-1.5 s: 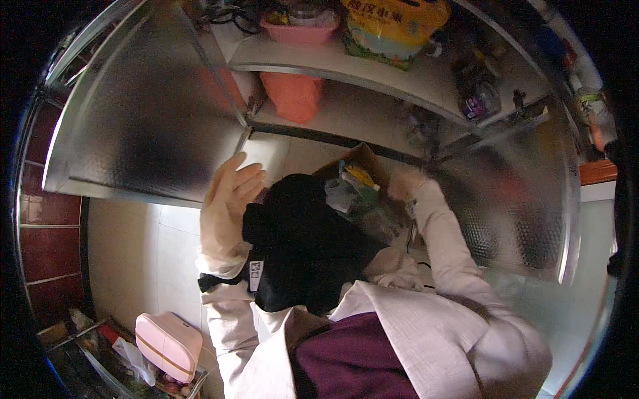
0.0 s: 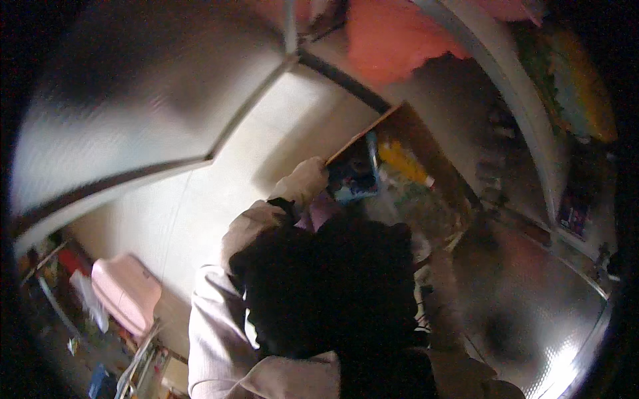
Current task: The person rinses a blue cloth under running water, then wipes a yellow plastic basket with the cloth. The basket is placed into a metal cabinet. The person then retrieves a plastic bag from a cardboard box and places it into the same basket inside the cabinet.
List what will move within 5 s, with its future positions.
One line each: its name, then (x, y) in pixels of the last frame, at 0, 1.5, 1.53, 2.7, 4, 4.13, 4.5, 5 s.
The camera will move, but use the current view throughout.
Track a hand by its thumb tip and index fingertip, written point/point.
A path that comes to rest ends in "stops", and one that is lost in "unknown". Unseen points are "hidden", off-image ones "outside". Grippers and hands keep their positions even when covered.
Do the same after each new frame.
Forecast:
cardboard box of plastic bags: (397, 182) (235, 217) (231, 221) (154, 365) stops
blue cloth: hidden hidden hidden hidden (506, 236) (506, 287) (484, 236) (595, 252)
left hand: (321, 172)/(323, 168) (224, 277)/(224, 271) (223, 279)/(222, 274) (159, 181)/(144, 175) (457, 288)/(499, 194) (437, 234)/(442, 159) (402, 214)/(386, 132) (399, 251)/(455, 106)
right hand: (431, 240)/(430, 236) (279, 172)/(283, 159) (274, 174)/(277, 162) unknown

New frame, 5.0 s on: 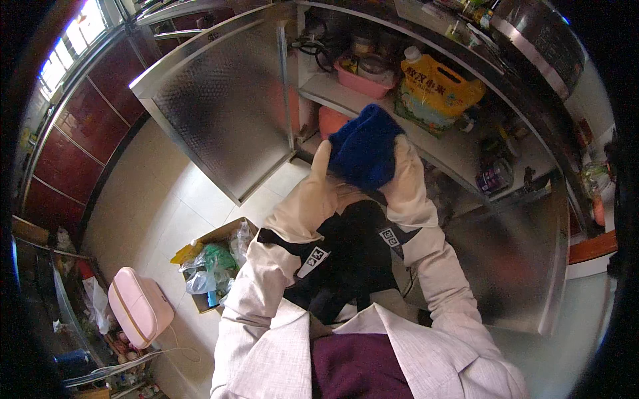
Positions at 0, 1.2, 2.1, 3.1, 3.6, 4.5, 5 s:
blue cloth: (364, 148) (349, 165) (330, 169) (335, 156) (372, 191) hidden hidden
left hand: (326, 148)/(353, 151) (300, 161)/(292, 136) (285, 155)/(288, 145) (317, 149)/(311, 142) (346, 151)/(354, 161) (338, 191)/(341, 186) (337, 191)/(342, 199)
right hand: (391, 141)/(389, 129) (365, 162)/(365, 150) (370, 157)/(363, 145) (346, 139)/(355, 141) (374, 181)/(373, 184) (400, 157)/(402, 150) (407, 157)/(407, 149)

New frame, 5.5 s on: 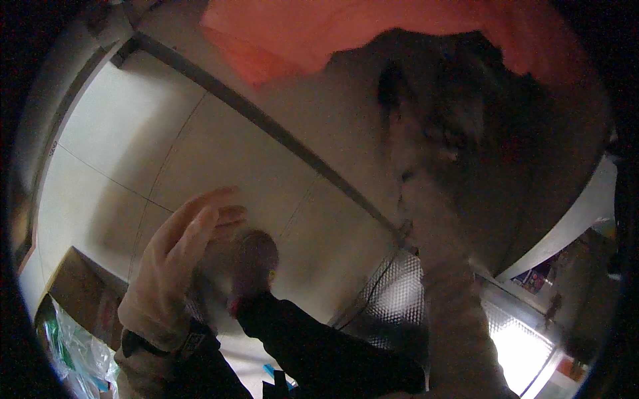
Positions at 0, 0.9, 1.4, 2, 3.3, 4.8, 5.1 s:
blue cloth: (391, 88) (411, 97) (373, 103) hidden hidden (376, 160) (411, 106)
left hand: (208, 213)/(227, 195) (235, 230)/(243, 194) (229, 233)/(239, 206) (220, 212)/(230, 200) (214, 212)/(226, 205) (205, 201)/(220, 194) (209, 218)/(217, 196)
right hand: (379, 116)/(380, 93) (401, 107)/(402, 106) (364, 124)/(380, 100) (378, 92)/(375, 71) (400, 78)/(402, 64) (357, 177)/(366, 161) (407, 99)/(412, 89)

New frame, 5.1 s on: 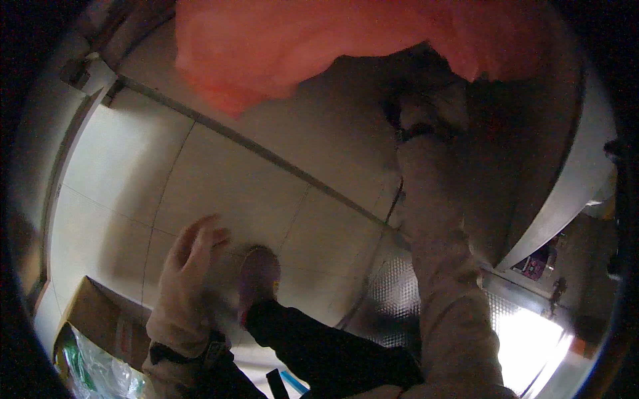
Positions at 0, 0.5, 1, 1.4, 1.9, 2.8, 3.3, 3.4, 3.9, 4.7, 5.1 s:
blue cloth: (395, 108) (356, 115) (293, 131) (344, 151) (372, 189) (389, 113) (359, 85) (360, 92) (365, 127) (371, 178) (394, 112)
left hand: (212, 241)/(217, 220) (212, 234)/(218, 222) (197, 237)/(212, 226) (187, 237)/(202, 221) (186, 241)/(204, 220) (194, 231)/(204, 218) (197, 232)/(206, 223) (198, 235)/(208, 229) (208, 231)/(216, 224) (201, 237)/(215, 220) (198, 229)/(207, 216)
right hand: (391, 101)/(395, 90) (333, 84)/(331, 61) (294, 165)/(283, 135) (330, 171)/(333, 147) (360, 202)/(371, 184) (383, 105)/(392, 91) (354, 97)/(360, 77) (380, 88)/(388, 73) (362, 70)/(366, 57) (363, 191)/(375, 172) (385, 122)/(389, 111)

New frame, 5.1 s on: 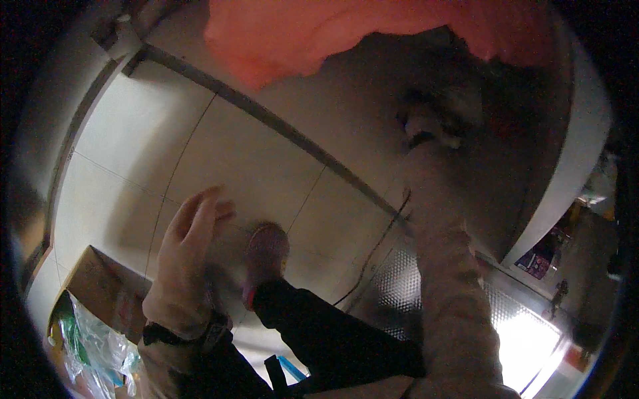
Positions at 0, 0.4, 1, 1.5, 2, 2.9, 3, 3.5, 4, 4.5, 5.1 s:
blue cloth: (409, 106) (394, 132) (382, 178) (343, 148) (362, 164) hidden hidden hidden hidden hidden hidden
left hand: (211, 201)/(221, 191) (224, 198)/(235, 189) (214, 197)/(227, 185) (212, 191)/(226, 183) (158, 202)/(177, 182) unknown
right hand: (401, 114)/(405, 104) (396, 125)/(405, 116) (369, 193)/(382, 170) (322, 177)/(332, 144) (372, 181)/(374, 168) unknown

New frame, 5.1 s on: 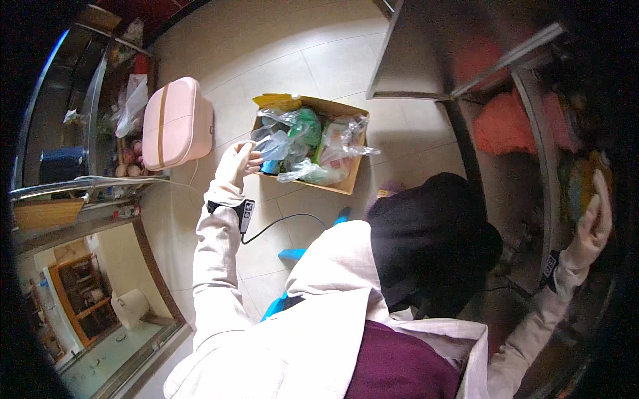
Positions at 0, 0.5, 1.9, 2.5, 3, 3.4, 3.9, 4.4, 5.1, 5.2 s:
yellow plastic basket: hidden hidden hidden hidden (517, 130) (481, 174) (506, 180) (506, 174) (509, 163) (509, 163)
left hand: (248, 143)/(250, 144) (207, 140)/(209, 140) (246, 123)/(252, 126) (235, 145)/(239, 145) (256, 141)/(262, 141) (276, 144)/(280, 146) (289, 157)/(289, 154) (297, 157)/(297, 159) (291, 153)/(287, 145) (294, 150)/(288, 140)
right hand: (591, 206)/(596, 177) (542, 196)/(540, 181) unknown

